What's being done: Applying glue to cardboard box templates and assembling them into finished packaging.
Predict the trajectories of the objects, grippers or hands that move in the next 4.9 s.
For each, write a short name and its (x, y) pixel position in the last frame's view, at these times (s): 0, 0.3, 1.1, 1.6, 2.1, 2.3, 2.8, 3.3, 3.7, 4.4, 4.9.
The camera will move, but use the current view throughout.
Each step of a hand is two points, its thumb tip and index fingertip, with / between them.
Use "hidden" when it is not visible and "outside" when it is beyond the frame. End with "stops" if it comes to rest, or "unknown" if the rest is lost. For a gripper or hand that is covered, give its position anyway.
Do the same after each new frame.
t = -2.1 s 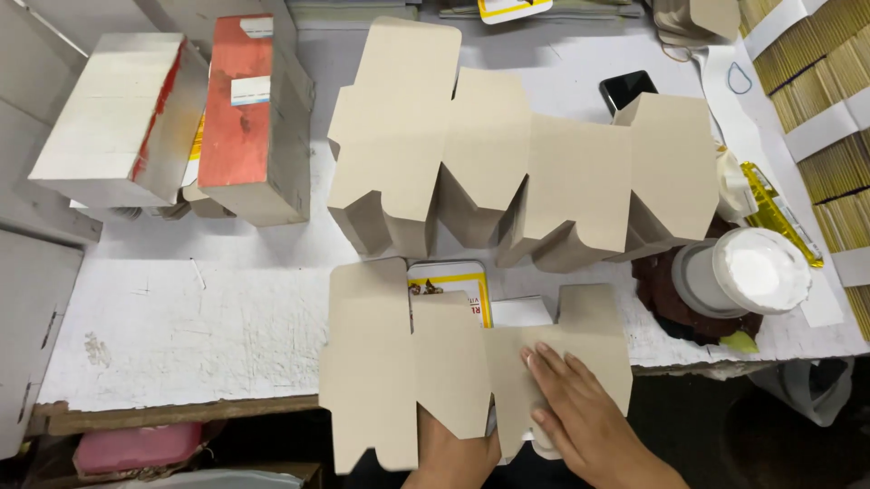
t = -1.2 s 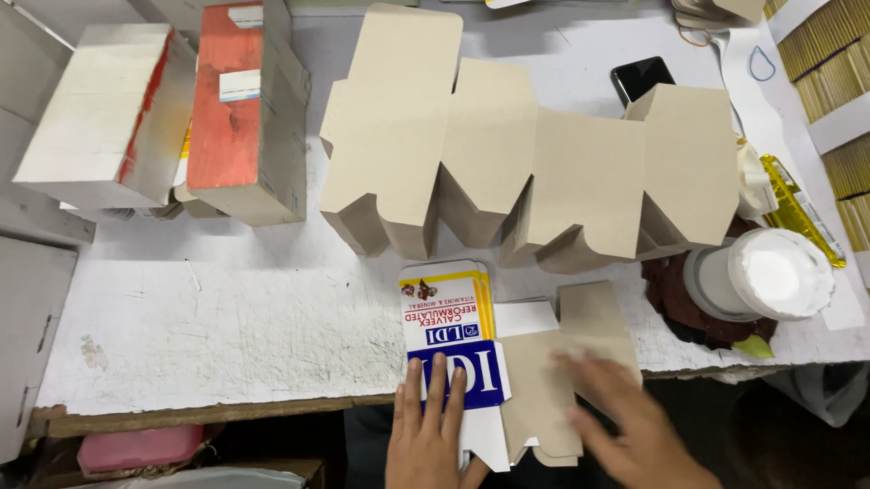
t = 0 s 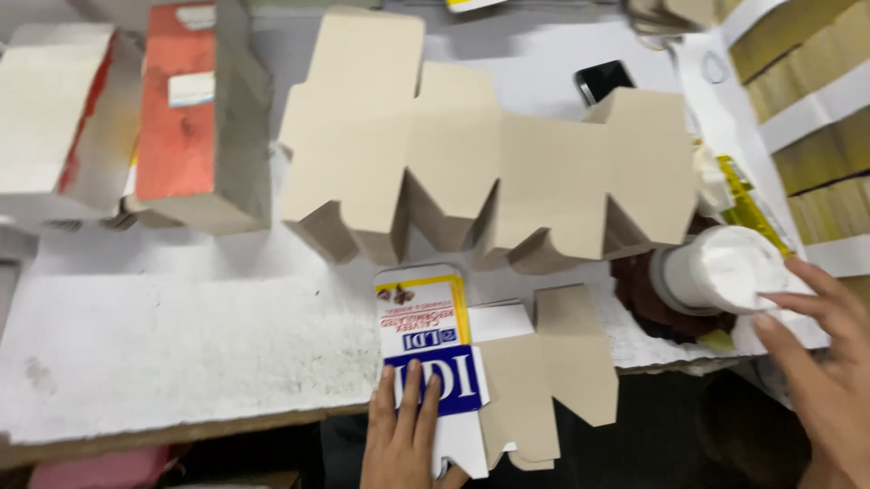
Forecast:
printed cardboard box template: (483, 375) (476, 378) (480, 373) (480, 376) (468, 375) (470, 376) (465, 373) (466, 381) (458, 354) (442, 306) hidden
printed cardboard box template: (487, 147) (487, 147) (487, 147) (487, 147) (487, 147) (487, 147) (487, 147) (485, 147) (486, 316) (452, 388) (477, 377)
left hand: (467, 456)/(427, 379) (464, 461)/(435, 376) (471, 453)/(436, 376) (443, 432)/(437, 384) (441, 425)/(425, 367) (438, 422)/(422, 369) (489, 418)/(480, 359) (487, 421)/(479, 362) (492, 411)/(478, 361) (442, 442)/(406, 377) (451, 456)/(421, 379)
right hand: (737, 324)/(752, 303) (512, 391)/(496, 363) (510, 406)/(487, 393) (568, 412)/(613, 339) (498, 377)/(508, 316) (498, 380)/(507, 318) (494, 375)/(508, 313) (504, 258)/(514, 126) outside/(510, 480) (520, 420)/(525, 359) (505, 392)/(484, 353)

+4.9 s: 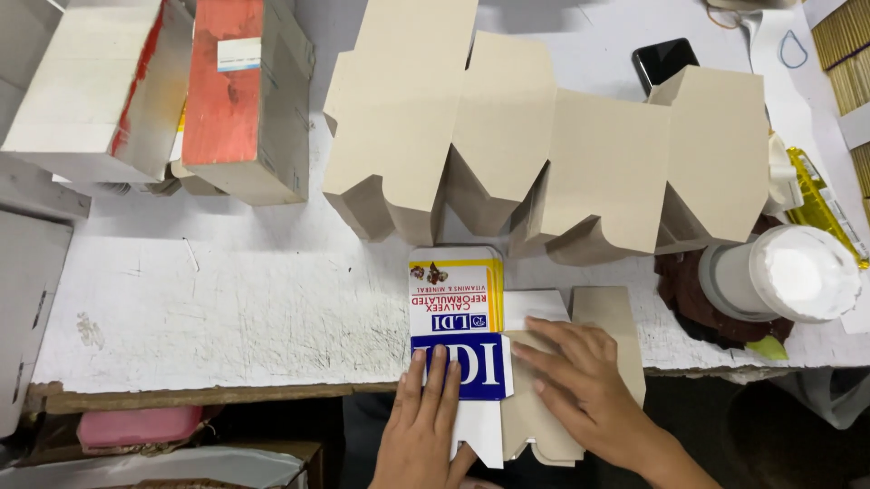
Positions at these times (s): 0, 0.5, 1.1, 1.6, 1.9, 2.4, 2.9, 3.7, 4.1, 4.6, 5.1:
printed cardboard box template: (506, 369) (504, 369) (501, 370) (498, 366) (496, 365) (495, 364) (497, 364) (495, 368) (491, 367) (481, 285) (481, 285)
printed cardboard box template: (541, 126) (541, 126) (541, 126) (541, 126) (541, 126) (541, 126) (541, 126) (540, 132) (539, 127) (489, 367) (494, 367)
left hand: (475, 445)/(450, 366) (476, 442)/(448, 367) (495, 462)/(441, 365) (471, 421)/(454, 364) (470, 419)/(452, 365) (471, 418)/(450, 360) (506, 425)/(495, 362) (516, 419)/(513, 362) (516, 419)/(512, 364) (508, 422)/(499, 399) (488, 471)/(436, 411)
right hand: (537, 386)/(518, 344) (534, 376)/(502, 345) (590, 403)/(649, 339) (528, 378)/(545, 316) (522, 376)/(542, 315) (526, 358)/(557, 304) (528, 358)/(557, 305) (577, 245)/(592, 101) (584, 202)/(597, 124) (542, 407)/(547, 340) (541, 393)/(540, 335)

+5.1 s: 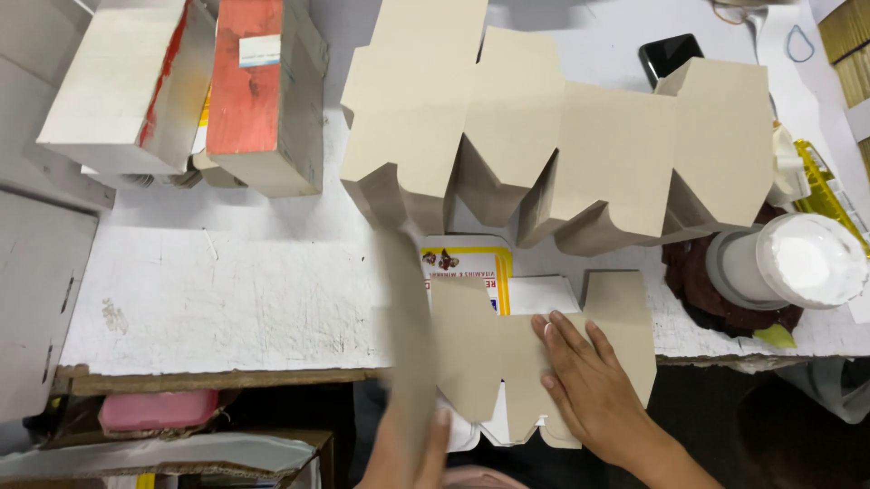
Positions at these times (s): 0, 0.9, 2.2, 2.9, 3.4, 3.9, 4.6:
left hand: (495, 452)/(444, 391) (487, 428)/(462, 352) (487, 436)/(466, 355) (509, 451)/(464, 352) (483, 411)/(467, 354) (508, 400)/(487, 346) (527, 397)/(518, 341)
right hand: (546, 378)/(545, 320) (735, 297)/(784, 276) (529, 355)/(517, 334) (644, 366)/(664, 315) (533, 357)/(555, 297) (532, 349)/(558, 294) (560, 222)/(565, 95)

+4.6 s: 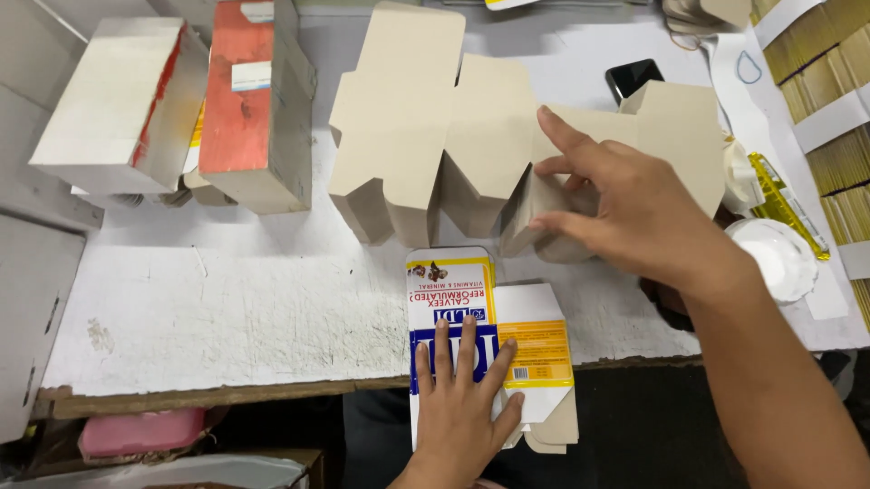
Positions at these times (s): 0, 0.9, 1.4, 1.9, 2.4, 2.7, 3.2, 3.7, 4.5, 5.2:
printed cardboard box template: (493, 356) (475, 284) hidden hidden hidden hidden hidden hidden hidden hidden
printed cardboard box template: (521, 136) (476, 365) (500, 355) (502, 357) (502, 357) (496, 357) (498, 360) (493, 359) (492, 361) (469, 286)
printed cardboard box template: hidden (522, 134) (522, 134) (522, 134) (522, 134) (522, 134) (522, 134) (522, 134) (531, 164) (474, 368)
left hand: (518, 397)/(507, 343) (491, 422)/(480, 394) (473, 432)/(447, 361) (477, 434)/(448, 363) (487, 446)/(447, 359) (471, 422)/(450, 364) (473, 419)/(452, 366) (519, 403)/(508, 345) (518, 404)/(506, 346) (492, 434)/(469, 386)
right hand: (541, 226)/(541, 111) (529, 400)/(540, 342) (534, 382)/(521, 332) (523, 356)/(498, 329) (612, 368)/(631, 319) (534, 436)/(546, 346) (524, 360)/(542, 303) (526, 352)/(545, 300) (575, 251)/(584, 217) (531, 394)/(544, 338)

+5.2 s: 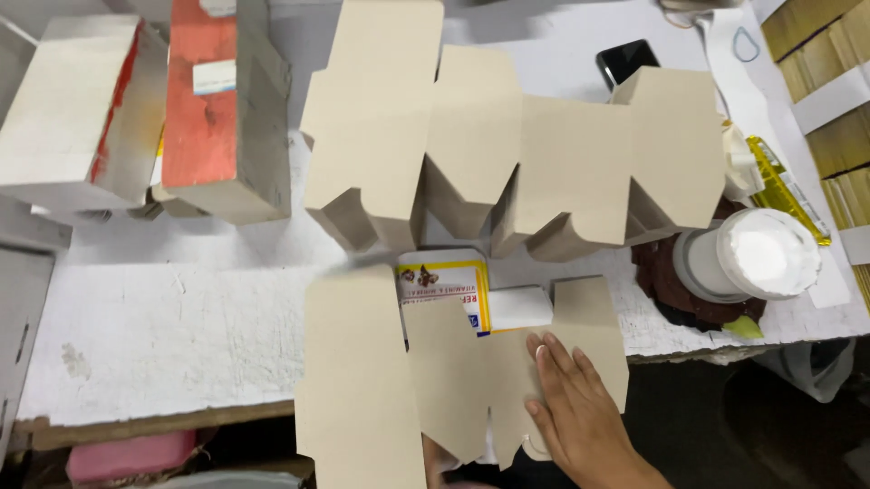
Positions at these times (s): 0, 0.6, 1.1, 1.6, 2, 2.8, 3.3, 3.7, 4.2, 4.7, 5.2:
printed cardboard box template: (473, 372) (504, 359) (498, 362) (497, 367) (500, 363) (499, 364) (491, 360) (490, 364) stops
left hand: (493, 436)/(468, 387) (487, 436)/(450, 358) (478, 441)/(445, 360) (479, 442)/(442, 362) (485, 443)/(446, 364) (486, 445)/(444, 365) (481, 434)/(442, 362) (474, 427)/(446, 367) (489, 406)/(458, 360) (521, 407)/(508, 347) (519, 410)/(505, 351)
right hand: (532, 400)/(545, 342) (563, 402)/(588, 332) (714, 296)/(766, 274) (764, 313)/(774, 294) (544, 376)/(529, 350) (531, 414)/(507, 392) (539, 442)/(553, 354) (508, 366)/(533, 303) (515, 356)/(530, 302) (535, 362)/(558, 297) (548, 224)/(538, 131)

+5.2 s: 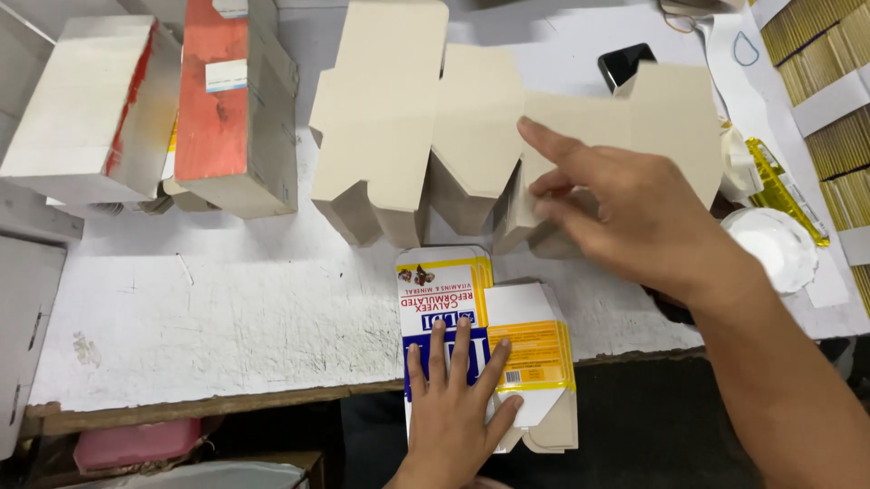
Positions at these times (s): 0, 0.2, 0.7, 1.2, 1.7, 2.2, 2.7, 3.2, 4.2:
printed cardboard box template: (487, 359) (485, 356) (488, 356) (510, 369) (465, 274) hidden hidden hidden hidden
printed cardboard box template: (514, 128) (524, 133) (528, 133) (494, 294) (469, 363) (488, 359) (493, 359) (492, 357) (485, 356)
left hand: (516, 400)/(502, 342) (515, 399)/(501, 341) (516, 398)/(502, 341) (515, 402)/(493, 350) (492, 418)/(487, 393) (476, 436)/(438, 359) (480, 434)/(441, 358) (497, 459)/(439, 359) (475, 415)/(450, 354)
right hand: (541, 214)/(529, 121) (562, 189)/(566, 146) (562, 203)/(572, 155) (565, 431)/(554, 417) (523, 394)/(520, 337) (530, 381)/(534, 306) (520, 363)/(492, 335) (603, 361)/(620, 308) (512, 356)/(529, 299)

